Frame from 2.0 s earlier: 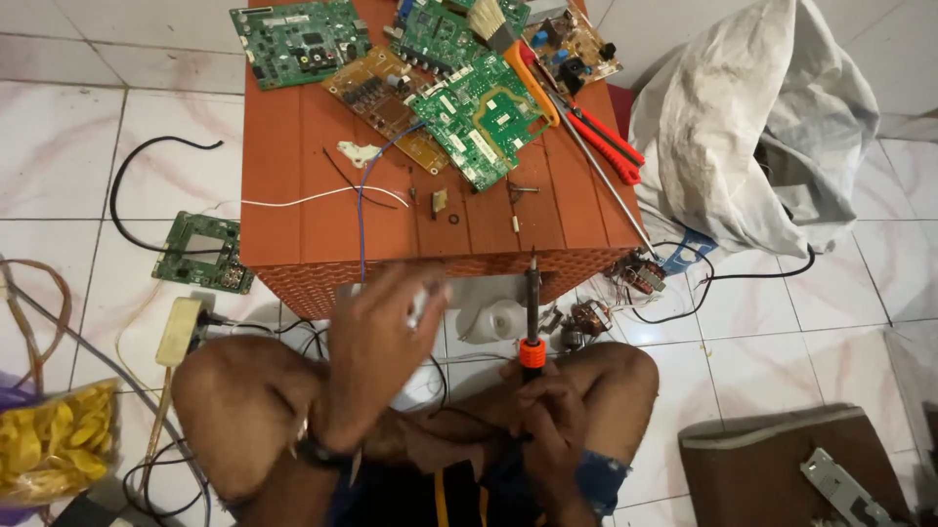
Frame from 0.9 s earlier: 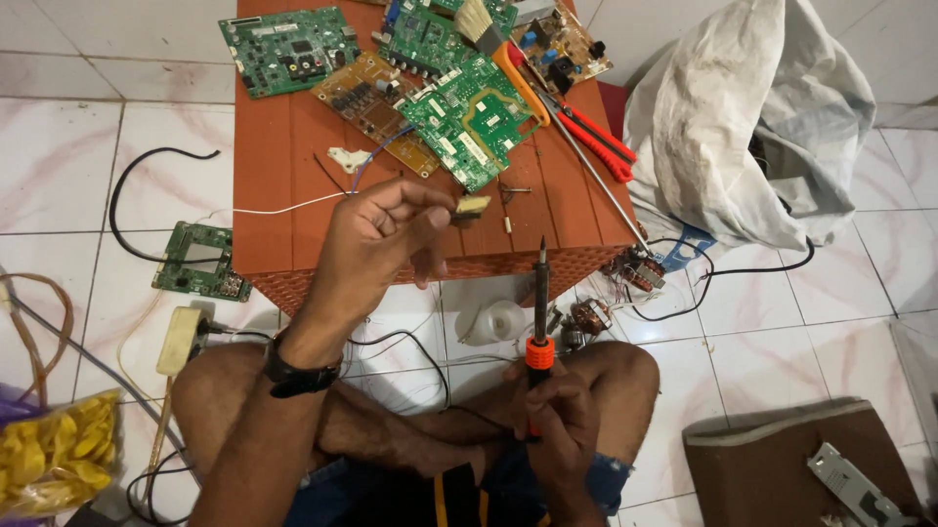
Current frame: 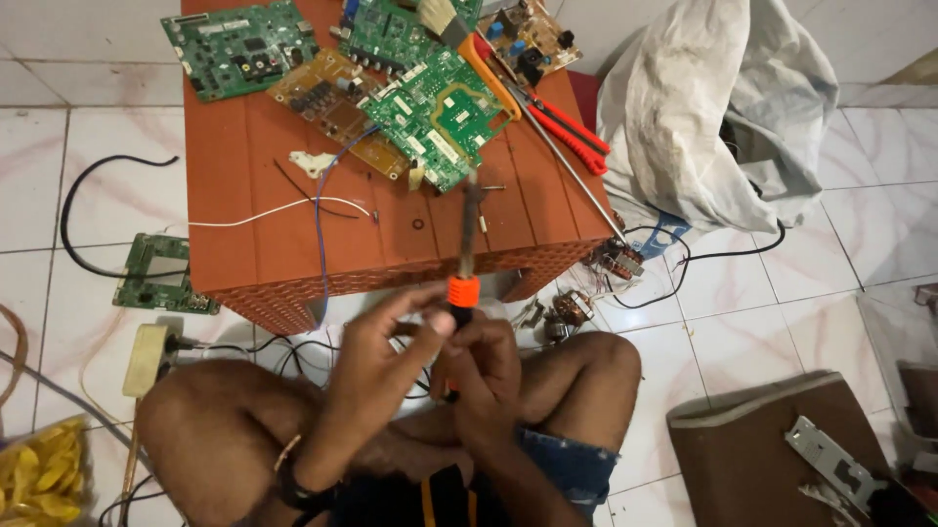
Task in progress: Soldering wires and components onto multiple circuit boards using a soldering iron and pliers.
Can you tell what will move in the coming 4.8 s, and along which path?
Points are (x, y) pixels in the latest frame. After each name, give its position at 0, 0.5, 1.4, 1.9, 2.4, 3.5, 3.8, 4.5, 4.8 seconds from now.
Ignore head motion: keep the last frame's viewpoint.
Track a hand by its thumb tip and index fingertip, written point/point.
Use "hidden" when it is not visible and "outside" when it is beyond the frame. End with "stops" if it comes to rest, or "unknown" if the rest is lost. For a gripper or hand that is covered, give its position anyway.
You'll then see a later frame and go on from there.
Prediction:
orange and black soldering iron: (463, 291) (422, 290) (421, 280) (433, 280) stops
left hand: (448, 325)/(452, 290) (428, 336)/(437, 319) (411, 304)/(419, 311) (424, 304)/(430, 313) (428, 308)/(429, 308) (410, 302)/(437, 320) stops
right hand: (453, 350)/(461, 342) (426, 351)/(462, 333) (504, 192)/(508, 190) (484, 215)/(490, 210) (496, 192)/(503, 191) (491, 213)/(490, 207) (496, 204)/(500, 202) (489, 211)/(494, 208) (496, 190)/(496, 189)

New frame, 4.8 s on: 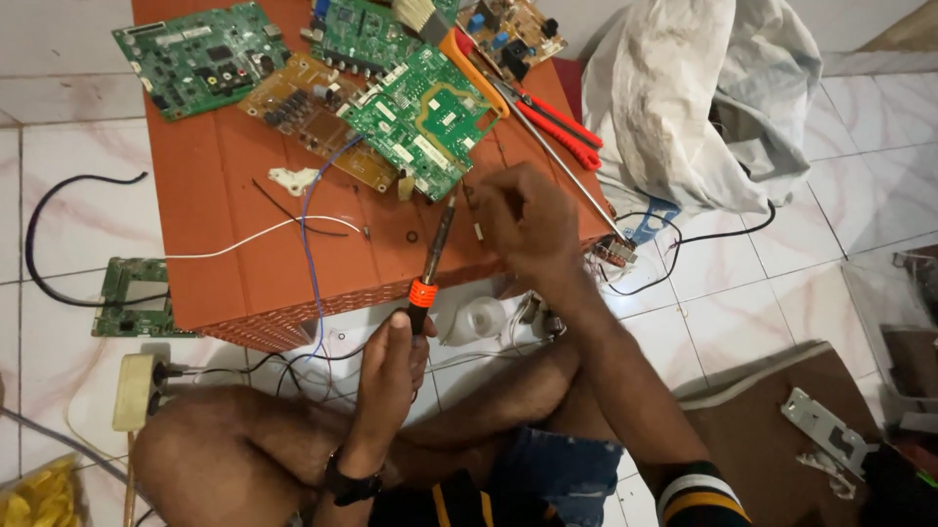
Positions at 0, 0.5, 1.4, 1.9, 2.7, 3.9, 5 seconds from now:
orange and black soldering iron: (422, 293) (423, 294) (430, 290) (434, 284) (445, 275) (450, 274) (453, 277)
short thin metal strip: (471, 187) (485, 179) (471, 199) (501, 181) (506, 176) (505, 185) (512, 160)
left hand: (399, 317)/(431, 334) (404, 319)/(432, 333) (437, 322)/(428, 315) (436, 319)/(431, 310) (450, 302)/(439, 299) (458, 306)/(442, 295) (459, 308)/(447, 295)
right hand: (484, 197)/(484, 195) (501, 193)/(500, 190) (483, 218)/(481, 211) (516, 203)/(521, 195) (518, 183)/(518, 182) (517, 200)/(521, 189) (524, 174)/(526, 168)

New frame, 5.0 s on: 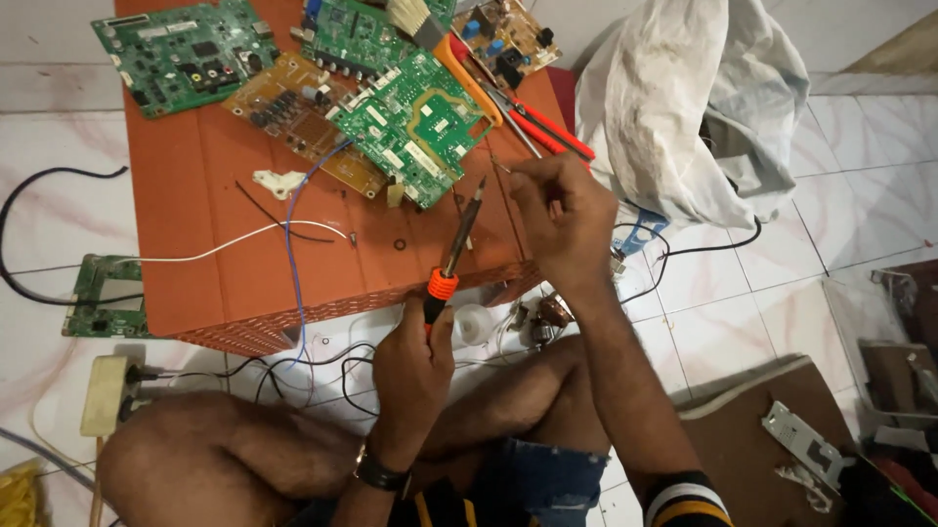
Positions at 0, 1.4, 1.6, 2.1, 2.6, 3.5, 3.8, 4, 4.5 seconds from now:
short thin metal strip: (504, 168) (493, 185) (494, 191) (509, 192) (492, 205) (501, 182) (508, 183) (500, 192) (493, 204)
left hand: (446, 316)/(434, 302) (447, 318)/(436, 303) (450, 316)/(435, 300) (452, 317)/(438, 320) (446, 319)/(433, 314) (448, 320)/(434, 313) (446, 324)/(430, 293) (447, 321)/(434, 313) (446, 320)/(430, 321)
right hand: (516, 183)/(518, 177) (501, 198)/(504, 197) (507, 199)/(512, 197) (519, 209)/(523, 205) (503, 217)/(505, 212) (513, 196)/(520, 195) (521, 196)/(525, 195) (512, 204)/(515, 199) (504, 213)/(508, 206)

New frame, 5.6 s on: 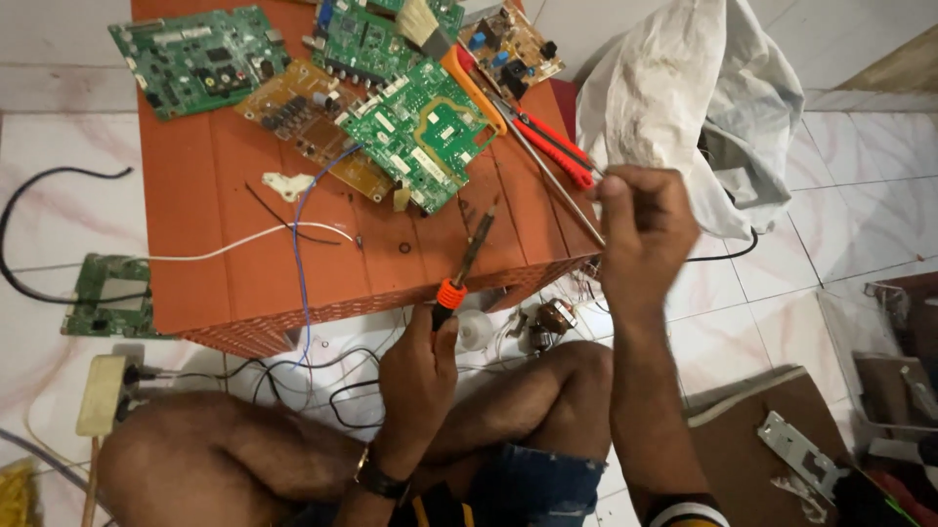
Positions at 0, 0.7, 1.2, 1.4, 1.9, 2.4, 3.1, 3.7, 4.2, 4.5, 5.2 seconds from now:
orange and black soldering iron: (450, 294) (445, 298) (445, 298) (445, 300) (447, 345) (454, 364) (455, 353) (452, 345) (450, 341) (452, 340) (455, 335)
short thin metal strip: (595, 173) (515, 164) (503, 205) (530, 170) (542, 247) (528, 267) (525, 239) (522, 216) (517, 219) (520, 242) (566, 180)
left hand: (456, 325)/(441, 317) (449, 329)/(448, 311) (447, 329)/(451, 316) (444, 331)/(448, 322) (421, 368)/(456, 388) (428, 383)/(460, 410) (429, 373)/(459, 402) (426, 366)/(457, 391) (426, 363)/(457, 389) (428, 361)/(460, 387) (433, 362)/(463, 344)
right hand: (607, 183)/(615, 178) (525, 172)/(528, 170) (511, 214)/(512, 210) (540, 181)/(544, 179) (564, 254)/(566, 234) (553, 269)/(550, 258) (544, 255)/(549, 250) (536, 232)/(547, 229) (532, 230)/(544, 233) (530, 254)/(540, 255) (580, 197)/(590, 200)

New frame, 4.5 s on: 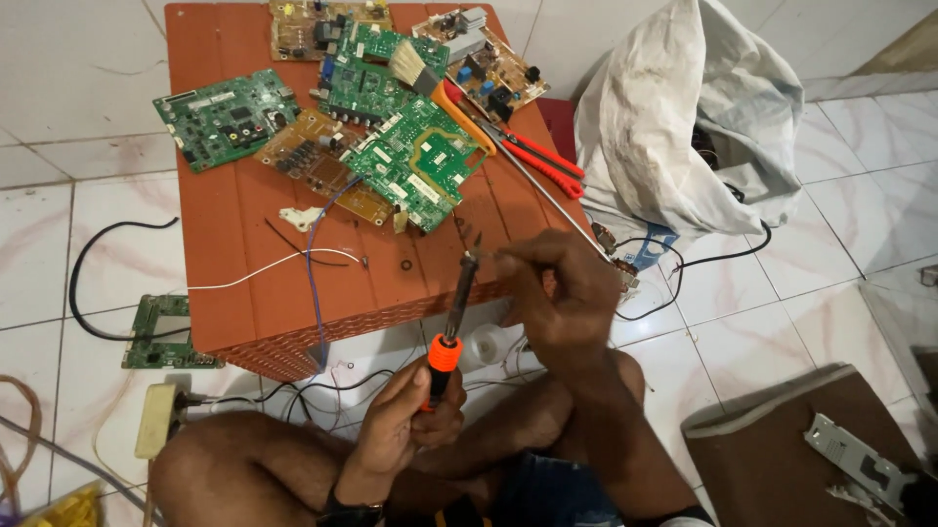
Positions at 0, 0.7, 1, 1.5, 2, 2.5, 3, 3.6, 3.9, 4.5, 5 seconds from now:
orange and black soldering iron: (444, 351) (451, 348) (438, 340) (425, 337) (432, 338) (430, 337) (401, 317) (406, 323) (407, 327) (401, 335) (407, 348)
short thin metal strip: (490, 255) (529, 196) (532, 232) (526, 274) (501, 255) (538, 214) (510, 231) (464, 205) (448, 224) (456, 235) (472, 200)
left hand: (422, 372)/(454, 395) (430, 374)/(460, 356) (444, 379)/(443, 357) (436, 369)/(421, 348) (437, 369)/(421, 351) (433, 368)/(412, 356) (407, 349)/(403, 325) (408, 358)/(408, 336) (407, 360)/(416, 342) (392, 364)/(415, 357) (396, 376)/(421, 368)
right hand: (501, 265)/(508, 265) (543, 210)/(553, 212) (551, 243)/(551, 246) (547, 288)/(555, 281) (511, 268)/(530, 269) (545, 228)/(556, 230) (530, 250)/(539, 245) (476, 206)/(493, 215) (464, 233)/(469, 231) (469, 244)/(480, 245) (484, 206)/(495, 212)

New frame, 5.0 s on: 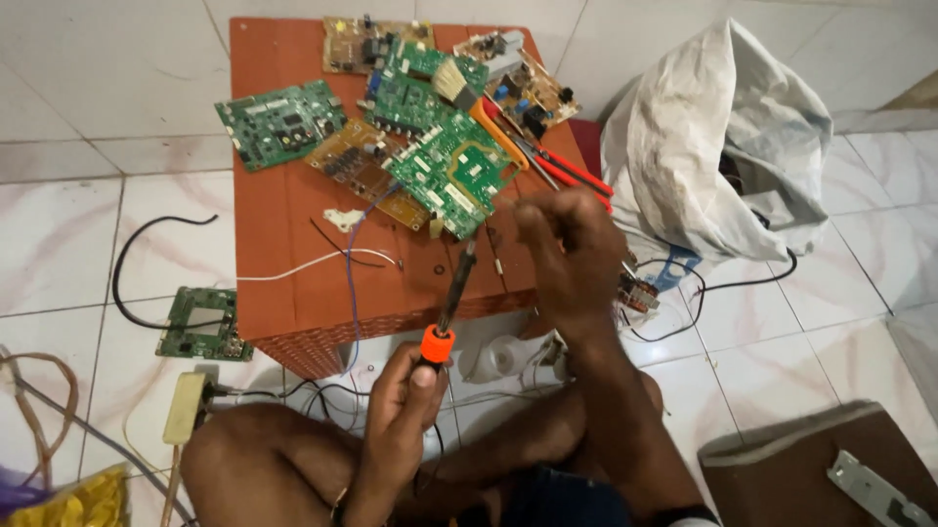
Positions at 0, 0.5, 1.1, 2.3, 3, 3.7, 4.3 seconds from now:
orange and black soldering iron: (437, 344) (411, 356) (420, 371) hidden (206, 291) (236, 303) (234, 306)
short thin metal strip: (510, 205) (500, 241) (467, 201) (482, 322) (469, 357) stops
left hand: (426, 370)/(448, 365) (392, 375)/(431, 379) (393, 385)/(433, 400) outside (210, 305)/(193, 307) (246, 315)/(227, 322) (244, 325)/(229, 346)
right hand: (520, 212)/(531, 217) (521, 245)/(521, 255) (480, 212)/(487, 217) (494, 323)/(493, 322) (484, 362)/(479, 359) stops

